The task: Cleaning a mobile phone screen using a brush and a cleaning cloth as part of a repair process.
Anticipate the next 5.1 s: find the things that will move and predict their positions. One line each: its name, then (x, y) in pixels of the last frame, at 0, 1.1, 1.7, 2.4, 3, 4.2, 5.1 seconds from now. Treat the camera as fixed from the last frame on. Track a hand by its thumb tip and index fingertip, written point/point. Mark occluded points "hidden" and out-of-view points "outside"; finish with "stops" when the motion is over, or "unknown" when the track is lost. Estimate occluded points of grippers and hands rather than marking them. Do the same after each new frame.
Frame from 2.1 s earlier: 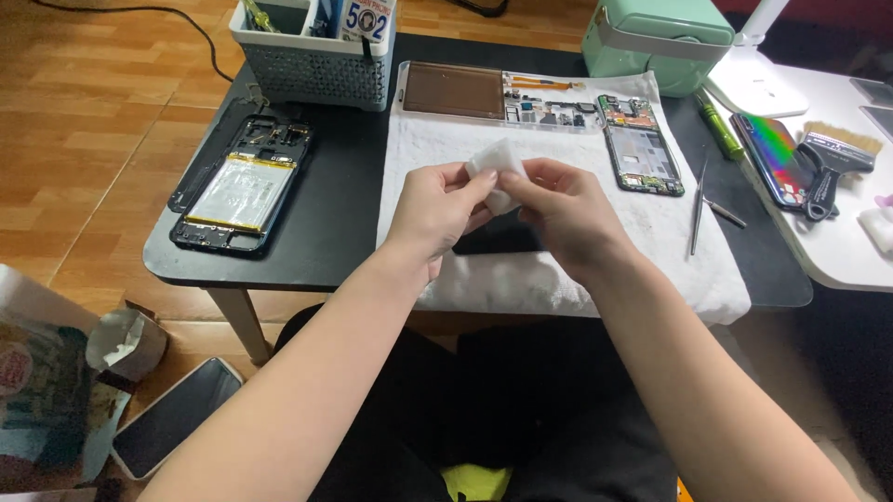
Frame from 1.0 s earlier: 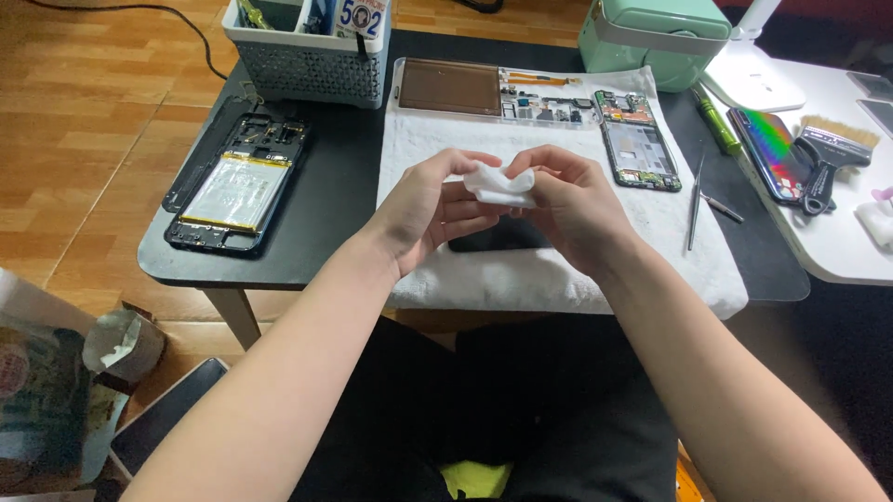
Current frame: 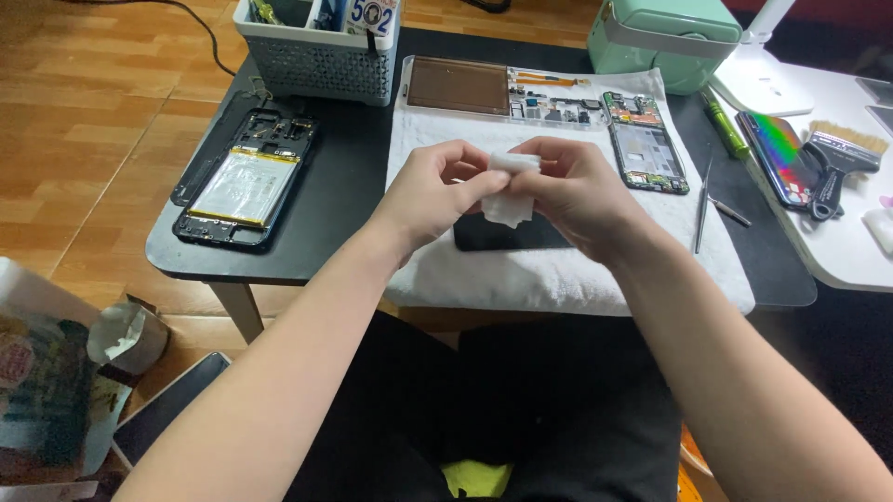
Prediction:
small white cleaning cloth: (511, 187) (464, 203) (470, 200) (468, 226) (489, 229) (484, 243) (502, 234)
left hand: (508, 177)/(502, 172) (426, 208)/(432, 170) (419, 207)/(434, 177) (406, 204)/(423, 197) (398, 194)/(417, 181) (406, 185)/(414, 175) (394, 191)/(405, 179)
right hand: (497, 189)/(497, 171) (479, 209)/(472, 205) (484, 203)/(478, 201) (485, 227)/(478, 225) (502, 234)/(496, 232) (496, 247)/(489, 245) (512, 239)/(505, 238)

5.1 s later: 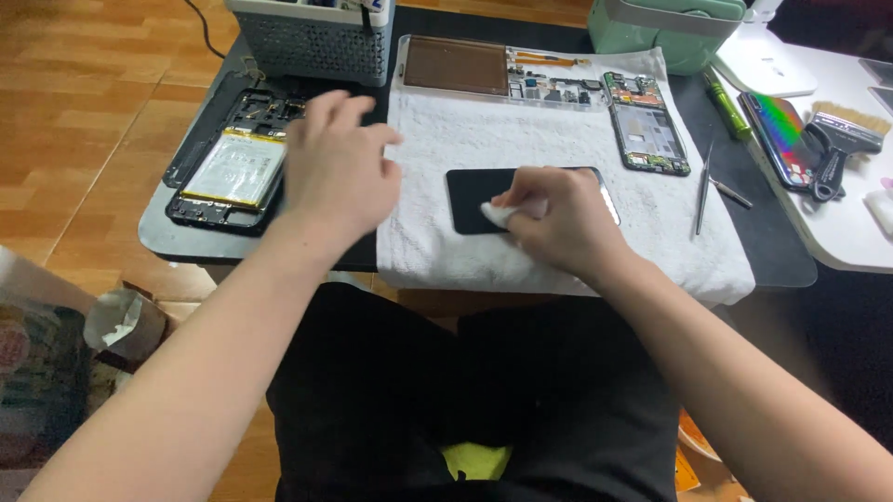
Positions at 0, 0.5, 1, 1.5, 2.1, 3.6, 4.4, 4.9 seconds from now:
small white cleaning cloth: (500, 213) (497, 200) (482, 199) (461, 207) (465, 228) (443, 183) (457, 199) (540, 193)
left hand: (390, 170)/(401, 159) (396, 184)/(423, 184) (392, 155)/(433, 145) (396, 166)/(428, 151) stops
right hand: (509, 218)/(503, 217) (511, 208)/(507, 204) (495, 209)/(493, 202) (475, 210)/(472, 207) (473, 224)/(465, 220) (462, 197)/(449, 182) (474, 210)/(462, 197) (555, 211)/(547, 198)

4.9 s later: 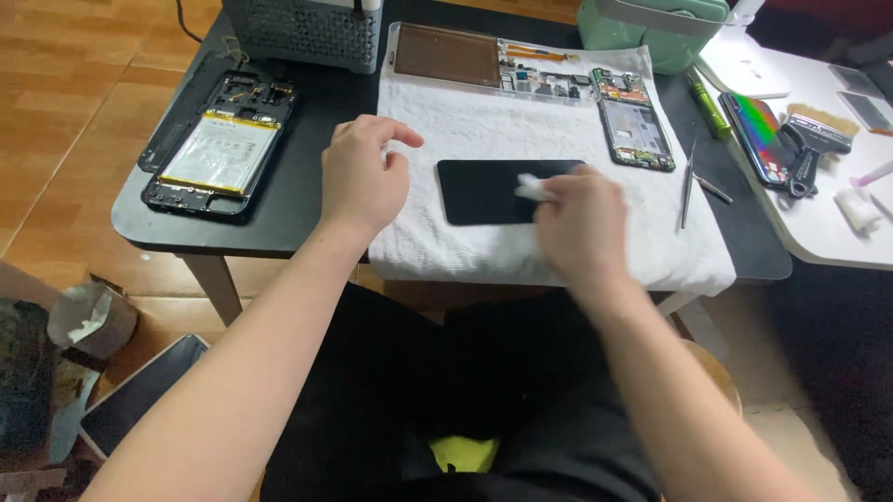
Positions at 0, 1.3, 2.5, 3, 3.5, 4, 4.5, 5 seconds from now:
small white cleaning cloth: (533, 187) (496, 201) (522, 159) (461, 150) (453, 182) (465, 151) (488, 202) (480, 180)
right hand: (548, 205)/(540, 192) (514, 225)/(494, 197) (518, 147)/(517, 148) (453, 164)/(454, 148) (449, 191)/(442, 180) (457, 163)/(459, 151) (479, 217)/(476, 196) (470, 192)/(474, 178)

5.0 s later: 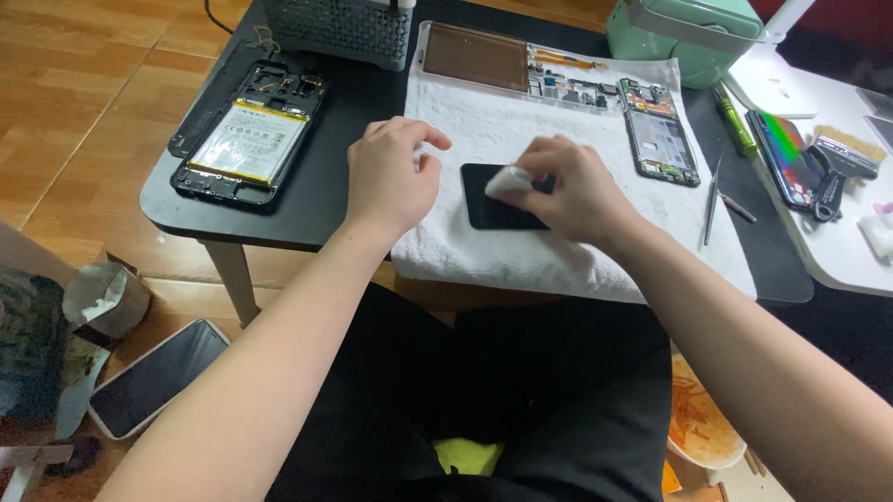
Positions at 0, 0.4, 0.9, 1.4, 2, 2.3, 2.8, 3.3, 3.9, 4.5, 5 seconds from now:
small white cleaning cloth: (508, 183) (533, 168) (526, 191) (537, 154) (580, 188) (544, 153) (586, 183) (575, 205) (580, 168) (595, 154) (630, 202)
right hand: (498, 195)/(502, 181) (523, 183)/(528, 166) (517, 204)/(519, 189) (523, 171)/(529, 156) (568, 204)/(571, 186) (534, 169)/(540, 153) (574, 197)/(580, 179) (564, 223)/(567, 203) (573, 187)/(576, 170) (587, 171)/(592, 153) (629, 218)/(621, 198)

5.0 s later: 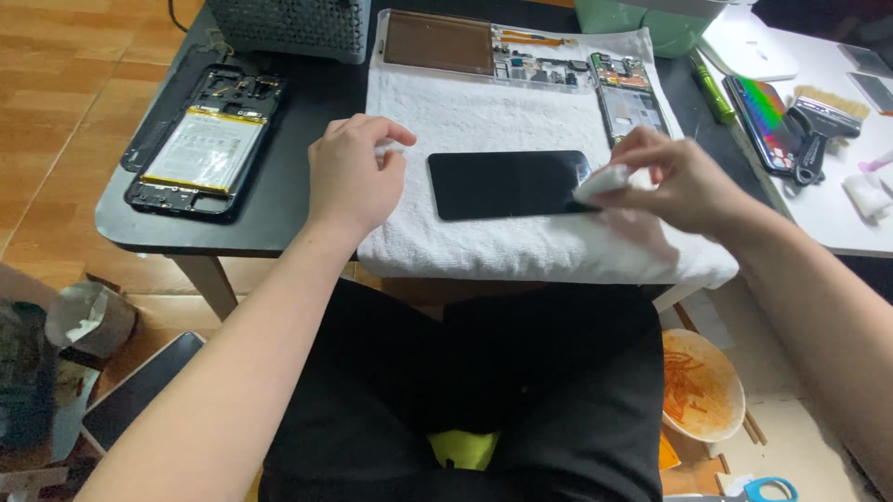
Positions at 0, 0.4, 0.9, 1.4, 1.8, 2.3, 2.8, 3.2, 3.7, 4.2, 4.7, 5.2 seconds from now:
small white cleaning cloth: (601, 183) (579, 145) (608, 139) (611, 189) (617, 147) (555, 135) (438, 142) (628, 139) (643, 108) (622, 127) (582, 154) (592, 192)
right hand: (600, 198)/(593, 179) (570, 162)/(574, 148) (598, 157)/(603, 142) (608, 207)/(604, 189) (600, 169)/(614, 158) (547, 156)/(572, 136) (438, 166)/(446, 150) (624, 152)/(612, 129) (630, 127)/(630, 113) (623, 148)/(628, 128) (596, 158)/(585, 146) (599, 200)/(610, 203)

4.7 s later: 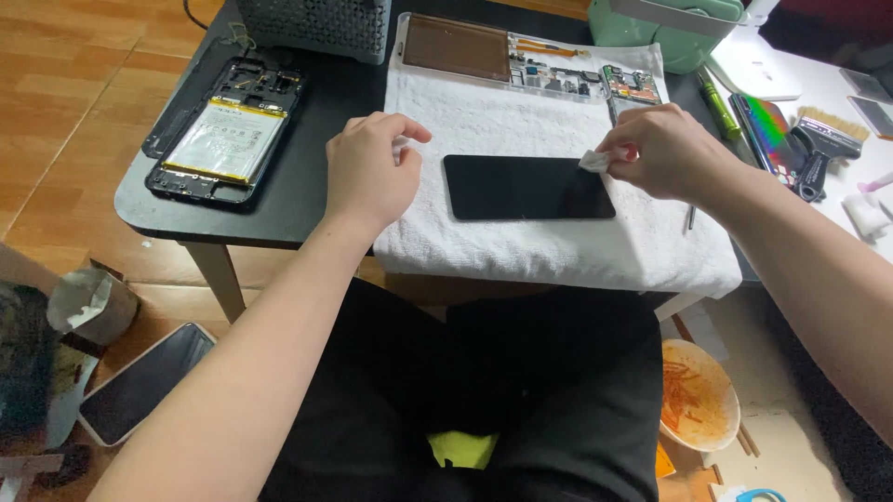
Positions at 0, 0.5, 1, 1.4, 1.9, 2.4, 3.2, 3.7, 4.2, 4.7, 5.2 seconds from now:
small white cleaning cloth: (596, 160) (606, 196) (523, 197) (437, 208) (739, 204) (777, 178) (757, 174) stops
left hand: (405, 149)/(429, 143) (405, 147)/(429, 142) (406, 149)/(427, 137) (403, 150)/(425, 135) (420, 118)/(427, 98) (573, 114)/(569, 110) (698, 109)/(701, 115) (723, 124)/(641, 206) (567, 81)/(520, 185) (502, 248)/(482, 145) (495, 237)/(500, 120)
right hand: (606, 166)/(595, 154) (609, 206)/(620, 210) (537, 213)/(548, 230) (451, 215)/(451, 221) (746, 210)/(732, 188) (790, 172)/(802, 168) (666, 152)/(660, 113) (542, 212)/(511, 195) (591, 147)/(571, 106) (565, 247)/(570, 140) (562, 244)/(551, 143)

